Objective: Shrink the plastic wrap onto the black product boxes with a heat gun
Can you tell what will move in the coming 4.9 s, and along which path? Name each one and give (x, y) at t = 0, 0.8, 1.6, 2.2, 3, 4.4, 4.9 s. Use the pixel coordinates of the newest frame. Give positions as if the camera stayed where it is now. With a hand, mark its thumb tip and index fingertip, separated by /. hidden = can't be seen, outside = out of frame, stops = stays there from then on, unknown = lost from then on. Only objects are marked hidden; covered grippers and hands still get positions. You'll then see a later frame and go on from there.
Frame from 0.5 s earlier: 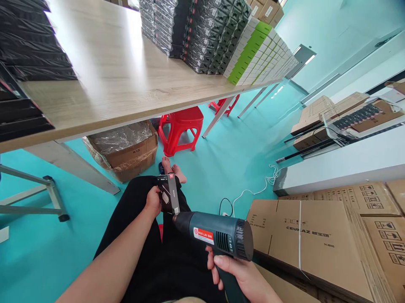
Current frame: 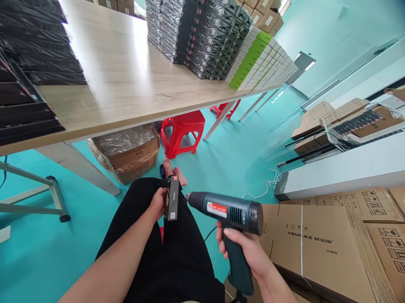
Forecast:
dark teal heat gun: (229, 212) (236, 206) (215, 194) (201, 213) (229, 193) (219, 213) (229, 218)
left hand: (168, 191)/(169, 191) (166, 182)/(179, 185) (170, 186)/(181, 189) (167, 187)/(174, 188) (167, 187)/(176, 188) (167, 185)/(176, 188) (164, 181)/(175, 184)
right hand: (225, 229)/(217, 226) (235, 217)/(225, 216) (216, 211)/(206, 210) (205, 235)/(204, 238) (222, 204)/(216, 203) (219, 232)/(213, 232) (227, 236)/(219, 233)

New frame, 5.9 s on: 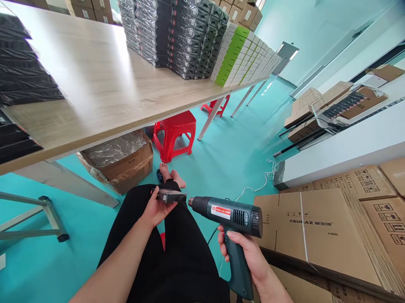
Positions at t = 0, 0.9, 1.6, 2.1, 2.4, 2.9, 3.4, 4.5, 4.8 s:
dark teal heat gun: (230, 215) (235, 219) (223, 226) (228, 226) (234, 215) (230, 206) (227, 231) (235, 221) (238, 219)
black product box in plastic wrap: (169, 196) (166, 196) (167, 197) (169, 200) (174, 210) (174, 216) (169, 203) (180, 207) (182, 206)
left hand: (160, 187)/(171, 187) (159, 199)/(162, 192) (160, 200)/(162, 194) (160, 199)/(163, 195) (167, 203)/(170, 200) (170, 206)/(172, 205) (162, 200)/(165, 196) (169, 210)/(178, 198) (170, 209)/(178, 198)
right hand: (229, 231)/(220, 229) (235, 235)/(225, 232) (225, 243)/(217, 240) (226, 247)/(218, 244) (234, 230)/(223, 230) (231, 221)/(220, 220) (228, 254)/(220, 253) (236, 240)/(227, 237) (236, 238)/(228, 235)

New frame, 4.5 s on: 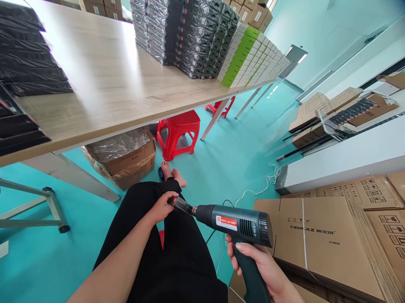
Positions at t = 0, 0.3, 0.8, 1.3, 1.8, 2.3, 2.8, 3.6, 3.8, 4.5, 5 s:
dark teal heat gun: (237, 223) (239, 221) (227, 223) (233, 226) (244, 212) (237, 210) (224, 212) (222, 209) (216, 205) (220, 205) (231, 207)
black product box in plastic wrap: (181, 205) (182, 205) (170, 205) (169, 199) (182, 198) (183, 202) (177, 202) (178, 202) (174, 198) (176, 197) (180, 200)
left hand: (170, 208)/(179, 196) (171, 207)/(179, 196) (166, 200)/(170, 196) (168, 191)/(176, 194) (175, 204)/(181, 196) (174, 206)/(182, 197) (176, 205)/(181, 199) (174, 204)/(179, 197) (174, 204)/(178, 197) (173, 201)/(177, 195) (171, 202)/(175, 195)
right hand: (237, 242)/(228, 239) (237, 240)/(229, 237) (230, 246)/(219, 241) (234, 246)/(225, 243) (245, 227)/(234, 225) (238, 225)/(229, 224) (224, 229)/(216, 227) (216, 226)/(210, 225) (218, 224)/(212, 222) (220, 222)/(214, 221) (226, 220)/(220, 219)

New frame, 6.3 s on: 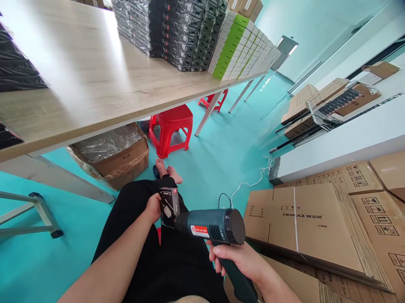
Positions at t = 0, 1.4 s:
dark teal heat gun: (212, 226) (212, 193)
left hand: (163, 199)/(165, 197) (162, 189)/(172, 189)
right hand: (215, 248)/(207, 247) (213, 212)/(208, 211)

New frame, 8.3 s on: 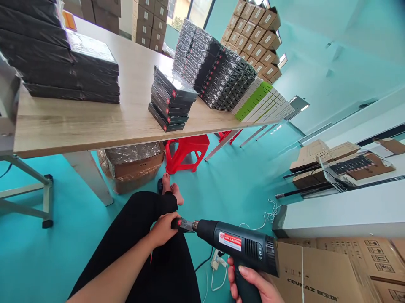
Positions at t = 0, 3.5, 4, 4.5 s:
dark teal heat gun: (239, 243) (209, 220) (218, 234) (239, 239)
black product box in plastic wrap: (184, 225) (169, 224) (167, 210) (173, 224)
left hand: (176, 229)/(180, 223) (167, 204)/(175, 213) (160, 199)/(171, 199) (170, 206)/(180, 211)
right hand: (239, 264)/(229, 263) (208, 239)/(200, 237) (216, 258)/(208, 253) (237, 251)/(227, 248)

